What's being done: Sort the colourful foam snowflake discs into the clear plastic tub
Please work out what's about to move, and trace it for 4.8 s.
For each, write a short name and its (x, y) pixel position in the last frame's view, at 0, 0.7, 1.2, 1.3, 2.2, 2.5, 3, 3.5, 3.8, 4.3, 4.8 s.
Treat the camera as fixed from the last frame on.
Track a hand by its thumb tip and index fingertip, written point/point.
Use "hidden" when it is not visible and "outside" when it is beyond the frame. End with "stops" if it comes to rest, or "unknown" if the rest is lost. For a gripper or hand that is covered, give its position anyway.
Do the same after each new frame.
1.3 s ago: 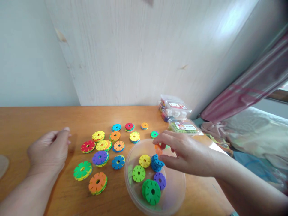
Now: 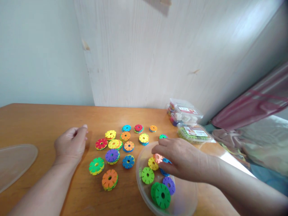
orange foam snowflake disc: (158, 158) (155, 164) (153, 166) (153, 167) (152, 167) (155, 163) stops
right hand: (162, 164)/(160, 161) (158, 169)/(157, 166) (159, 170)/(155, 165) (158, 172)/(153, 166) (159, 171)/(153, 166) (160, 147)/(156, 146) (154, 131)/(154, 125) (151, 130)/(153, 127) (153, 128)/(154, 125) stops

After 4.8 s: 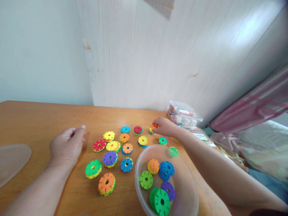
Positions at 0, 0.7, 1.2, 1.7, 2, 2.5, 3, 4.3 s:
orange foam snowflake disc: (155, 126) (154, 164) (153, 166) (153, 166) (153, 166) (153, 166) (153, 166) hidden
yellow foam snowflake disc: (143, 140) (143, 140) (143, 140) (143, 140) (143, 140) (143, 140) (143, 140) (151, 168)
right hand: (154, 130)/(154, 126) (158, 171)/(155, 166) (159, 170)/(157, 168) (149, 141)/(145, 136) (145, 147)/(139, 137) (147, 140)/(145, 134) (145, 148)/(141, 137) (160, 163)/(156, 159)

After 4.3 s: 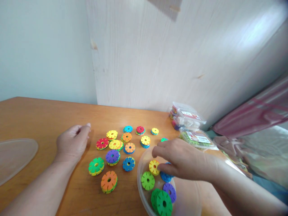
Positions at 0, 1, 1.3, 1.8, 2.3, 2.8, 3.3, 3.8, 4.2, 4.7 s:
yellow foam snowflake disc: (145, 140) (149, 135) (157, 163) (155, 171) (155, 167) (155, 167) (155, 167) (155, 167) (155, 167) hidden
orange foam snowflake disc: hidden (145, 140) (145, 140) (145, 140) (145, 140) (145, 140) (145, 140) (148, 134) (157, 159) (155, 166)
right hand: (162, 164)/(158, 160) (152, 142)/(146, 133) (162, 169)/(154, 161) (158, 176)/(152, 172) (160, 162)/(154, 161) (149, 143)/(146, 136) (148, 145)/(144, 137) (152, 140)/(148, 132) (163, 166)/(154, 158) (162, 168)/(157, 164)

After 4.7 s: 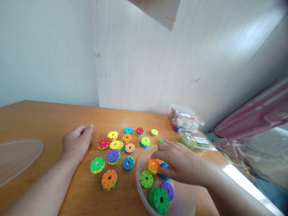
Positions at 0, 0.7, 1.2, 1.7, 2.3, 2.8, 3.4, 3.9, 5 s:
purple foam snowflake disc: (113, 155) (113, 155) (113, 155) (113, 155) (113, 155) (113, 155) (114, 155) (113, 155) (161, 145)
left hand: (92, 127)/(92, 135) (93, 127)/(92, 134) (93, 127)/(92, 134) (96, 127)/(92, 136) (117, 148)/(115, 141) (112, 163)/(113, 155) (115, 159)/(114, 152) (117, 162)/(115, 155) (166, 144)/(158, 144)
right hand: (160, 167)/(156, 163) (157, 171)/(159, 168) (176, 151)/(180, 157) (177, 145)/(187, 153) (179, 145)/(184, 155) (178, 151)/(181, 157) (181, 149)/(183, 155) (179, 150)/(182, 153) (180, 157)/(180, 158)

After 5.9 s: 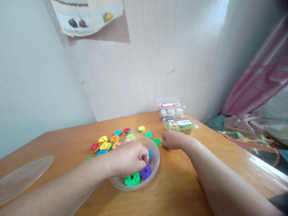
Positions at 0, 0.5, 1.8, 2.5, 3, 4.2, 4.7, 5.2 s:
green foam snowflake disc: (157, 142) (157, 142) (144, 132) (132, 172) (132, 177) stops
green foam snowflake disc: (149, 135) (149, 135) (149, 135) (149, 135) (149, 135) (150, 134) (147, 126) (135, 162)
left hand: (142, 165)/(146, 170) (140, 147)/(144, 148) (142, 130)/(141, 129) (128, 168)/(134, 169) (129, 157)/(132, 157) (148, 140)/(149, 136) (145, 132)/(147, 127) (129, 172)/(139, 161)
right hand: (165, 144)/(165, 143) (166, 142)/(166, 142) (146, 139)/(146, 129) (148, 131)/(151, 124) (157, 126)/(156, 126) (159, 133)/(159, 133) stops

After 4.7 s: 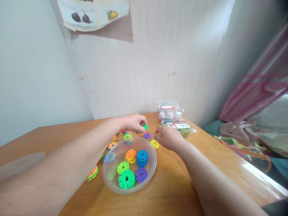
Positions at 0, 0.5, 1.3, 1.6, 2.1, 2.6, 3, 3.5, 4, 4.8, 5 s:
green foam snowflake disc: (145, 127) (131, 164) (127, 180) stops
purple foam snowflake disc: (147, 136) (147, 136) (147, 136) (147, 136) (148, 136) (149, 135) (147, 127) (147, 164) (143, 175) stops
left hand: (143, 133)/(146, 128) (125, 174)/(135, 163) (128, 175)/(137, 177) (139, 137)/(143, 135) (146, 141)/(149, 137) (144, 141)/(148, 138) (144, 134)/(148, 129) (141, 172)/(148, 165) (138, 179)/(145, 171) (116, 127)/(119, 126) (110, 128)/(112, 127)
right hand: (156, 135)/(157, 135) (155, 135)/(157, 135) (156, 133)/(157, 134) (159, 130)/(158, 130) (159, 127)/(159, 129) (158, 128)/(159, 130) (158, 128)/(159, 129) (158, 128)/(158, 130) (158, 127)/(158, 129) (161, 133)/(162, 137) (161, 136)/(163, 140)

